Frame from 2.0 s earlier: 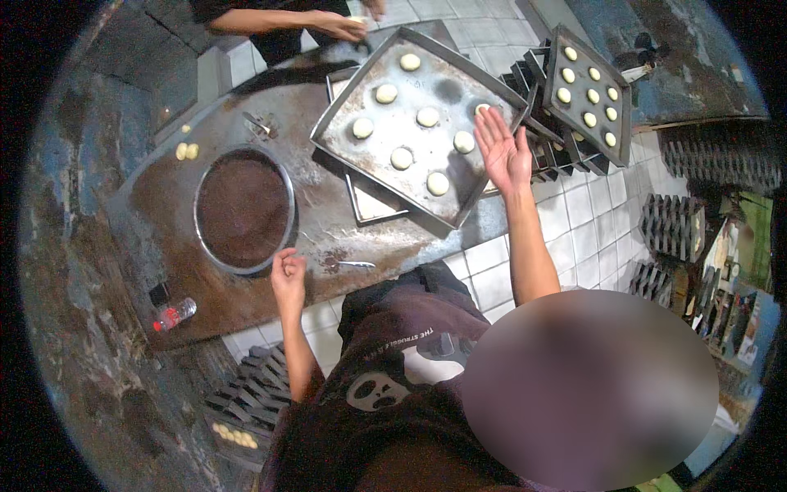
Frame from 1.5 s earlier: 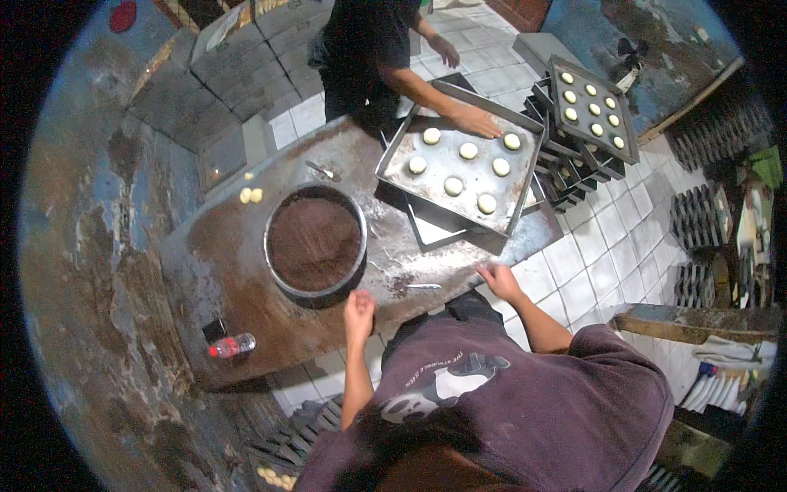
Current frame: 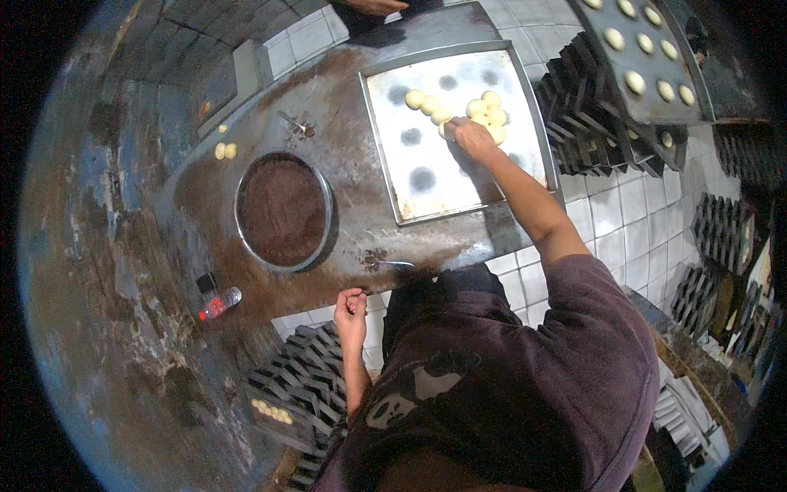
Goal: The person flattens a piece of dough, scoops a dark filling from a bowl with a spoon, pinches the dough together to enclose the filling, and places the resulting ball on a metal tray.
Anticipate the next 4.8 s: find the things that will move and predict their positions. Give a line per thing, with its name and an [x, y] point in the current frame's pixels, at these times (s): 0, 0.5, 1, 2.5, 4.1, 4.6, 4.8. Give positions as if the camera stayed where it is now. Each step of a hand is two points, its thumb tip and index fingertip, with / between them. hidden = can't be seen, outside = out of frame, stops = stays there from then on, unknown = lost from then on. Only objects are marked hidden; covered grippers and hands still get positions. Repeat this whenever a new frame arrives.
metal spoon: [393, 263] [393, 263] [393, 263] [310, 241] [400, 267] stops
pale dough ball: [448, 128] [377, 200] [292, 249] [275, 309] [279, 282] [279, 286] [271, 280]
left hand: [363, 295]/[361, 293] [342, 204]/[362, 197] [258, 242]/[278, 235] [280, 305]/[275, 299] [278, 300]/[284, 281] [262, 292]/[270, 277] [267, 288]/[272, 279]
right hand: [457, 134]/[453, 130] [383, 203]/[380, 195] [279, 231]/[287, 228] [322, 238]/[312, 230] [275, 297]/[274, 282] [268, 303]/[262, 287] [269, 301]/[251, 280]

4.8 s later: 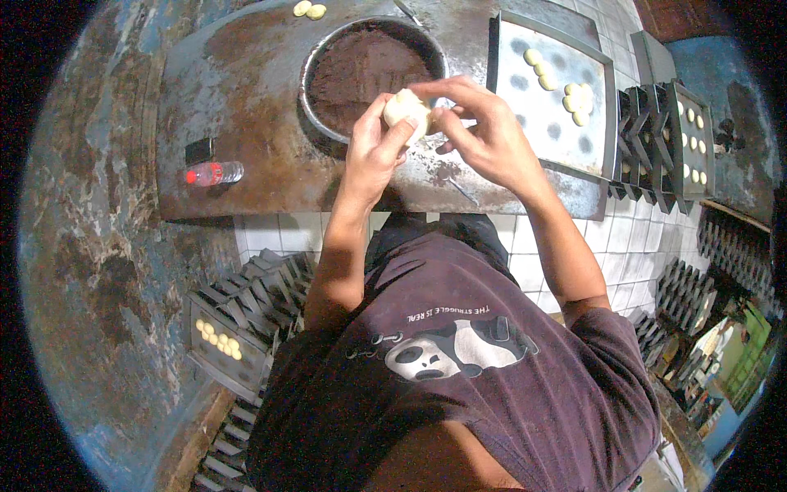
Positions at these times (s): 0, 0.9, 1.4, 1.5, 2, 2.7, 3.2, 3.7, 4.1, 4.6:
metal spoon: [460, 189] [460, 189] [460, 189] [460, 189] [460, 189] [460, 189] [460, 189] [460, 189] [443, 176] [415, 156]
pale dough ball: [406, 116] [575, 97] [594, 123] [581, 107] [514, 125] stops
pale dough ball: [548, 81] [548, 81] [548, 81] [548, 81] [548, 81] [544, 81] [513, 107] [460, 104] [429, 145] [330, 176]
left hand: [411, 116]/[415, 112] [602, 112]/[589, 74] [607, 132]/[596, 79] [573, 113]/[576, 74] [484, 167]/[457, 118] [450, 206]/[417, 175] [495, 83]/[508, 100] [437, 68]/[459, 85] [453, 162]/[446, 130] [347, 177]/[335, 166]
right hand: [432, 124]/[419, 87] [546, 103]/[542, 87] [597, 148]/[587, 122] [596, 136]/[589, 104] [510, 136]/[505, 114] [550, 91]/[543, 82] [511, 117]/[506, 110] [463, 58]/[459, 80] [433, 93]/[434, 112] [428, 157]/[416, 142]

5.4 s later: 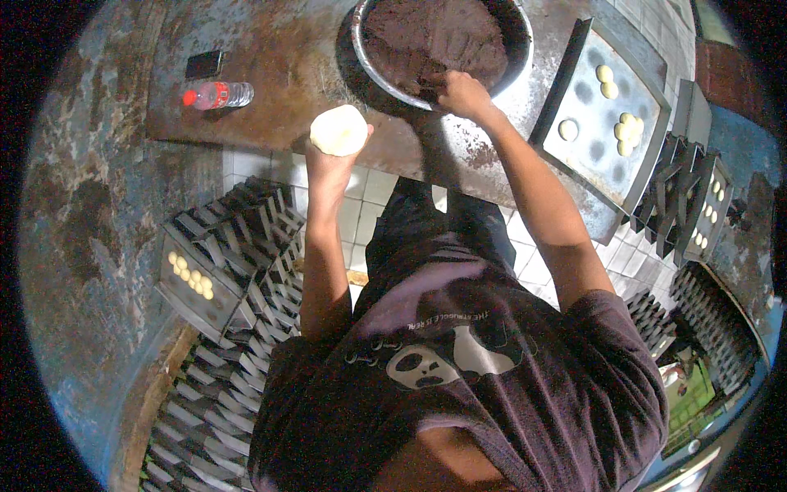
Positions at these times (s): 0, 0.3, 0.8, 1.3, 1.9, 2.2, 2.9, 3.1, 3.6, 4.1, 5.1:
metal spoon: [434, 89] [417, 95] [481, 152] [493, 181] stops
pale dough ball: [338, 130] [368, 115] [398, 105] [469, 137] [468, 148] [474, 134] [558, 113] [615, 140] [674, 204] [609, 114] [583, 93]
left hand: [370, 130]/[355, 122] [401, 116]/[379, 101] [424, 106]/[408, 92] [466, 154]/[470, 118] [448, 118]/[458, 105] [461, 125]/[468, 106] [575, 104]/[550, 72] [654, 155]/[649, 130] [689, 219]/[705, 185] [610, 121]/[622, 93] [517, 176]/[502, 138]
right hand: [444, 93]/[436, 82] [444, 102]/[428, 90] [485, 169]/[487, 155] [458, 164]/[467, 107] [452, 175]/[455, 100] [484, 127]/[483, 103] [575, 122]/[556, 103] [601, 167]/[601, 122] [669, 197]/[661, 180] [616, 123]/[615, 105] [598, 99]/[602, 85]

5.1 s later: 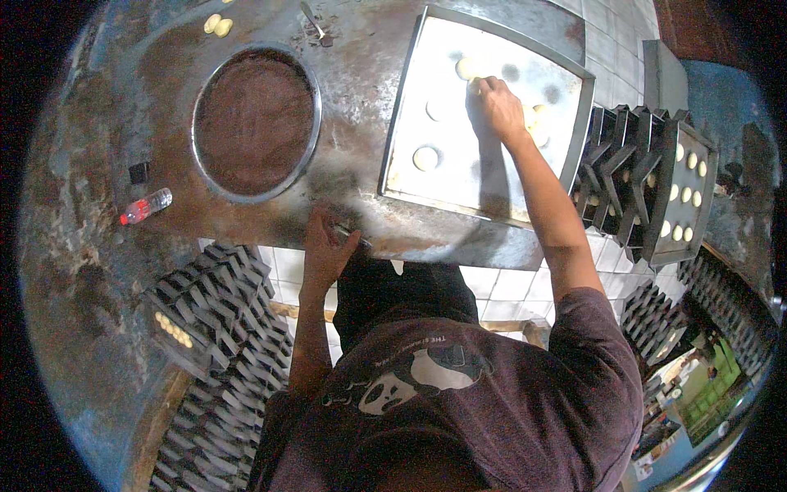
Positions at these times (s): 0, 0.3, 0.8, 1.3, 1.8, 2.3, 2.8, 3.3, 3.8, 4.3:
metal spoon: [353, 236] [353, 236] [353, 236] [353, 236] [353, 236] [276, 157] [293, 154] [248, 193] [248, 219] hidden
pale dough ball: [480, 85] [440, 136] [256, 224] [206, 269] [218, 231] [194, 238] [195, 238] [205, 232] [204, 226] [240, 244]
left hand: [356, 235]/[329, 202] [375, 162]/[376, 146] [207, 173]/[260, 175] [249, 243]/[238, 202] [235, 235]/[225, 218] [214, 235]/[207, 218] [216, 233]/[212, 224] [227, 231]/[214, 214] [223, 222]/[216, 208] [257, 259]/[259, 239]
right hand: [480, 100]/[482, 82] [450, 134]/[447, 128] [270, 172]/[283, 177] [173, 255]/[193, 235] [356, 237]/[351, 223] [306, 165]/[295, 152] [310, 153]/[300, 142] [260, 189]/[256, 188] [276, 248]/[251, 226] [238, 277]/[234, 231]

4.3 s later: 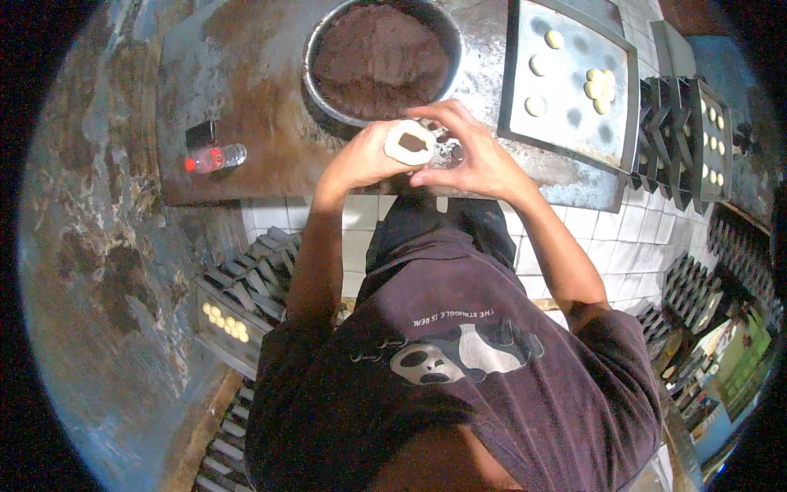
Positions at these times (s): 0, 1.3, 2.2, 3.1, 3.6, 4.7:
pale dough ball: [409, 143] [433, 112] [658, 115] [576, 124] stops
pale dough ball: [553, 39] [553, 39] [553, 39] [553, 39] [553, 41] [458, 87]
left hand: [422, 165]/[421, 147] [422, 100]/[438, 91] [668, 128]/[659, 65] [527, 144]/[520, 95] [515, 172]/[487, 132] [417, 39]/[438, 54]
right hand: [418, 171]/[418, 119] [427, 135]/[424, 79] [644, 108]/[627, 84] [562, 137]/[562, 108] [558, 58]/[551, 40] [449, 32]/[456, 63]

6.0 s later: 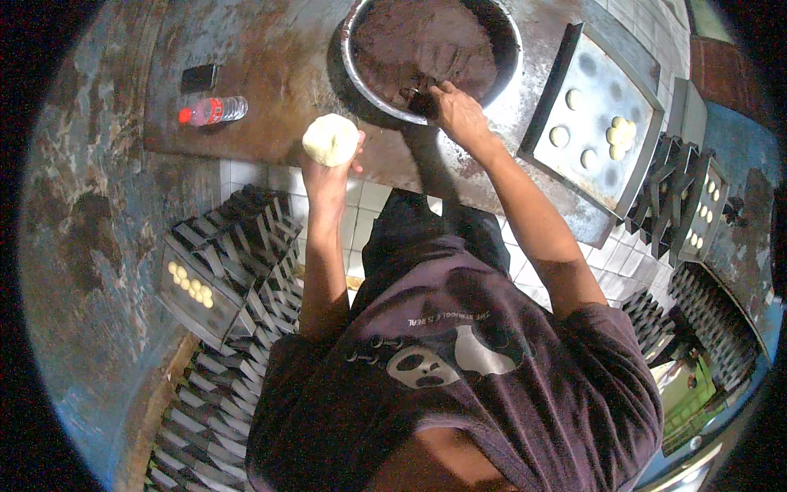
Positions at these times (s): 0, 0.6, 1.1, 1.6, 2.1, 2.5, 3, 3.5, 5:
metal spoon: [422, 95] [382, 109] [480, 186] stops
pale dough ball: [331, 140] [364, 110] [414, 131] [463, 154] [473, 149] [474, 138] [538, 124] [670, 182] [588, 62]
left hand: [362, 138]/[347, 130] [389, 116]/[375, 97] [429, 144]/[422, 120] [464, 178]/[468, 142] [455, 122]/[475, 122] [478, 125]/[483, 115] [569, 122]/[553, 94] [680, 207]/[693, 170] [525, 164]/[505, 126]
right hand: [441, 102]/[432, 91] [427, 143]/[397, 109] [476, 180]/[489, 156] [477, 157]/[475, 138] [479, 160]/[484, 123] [486, 176]/[509, 104] [542, 139]/[537, 115] [651, 189]/[645, 167] [572, 64]/[577, 45]

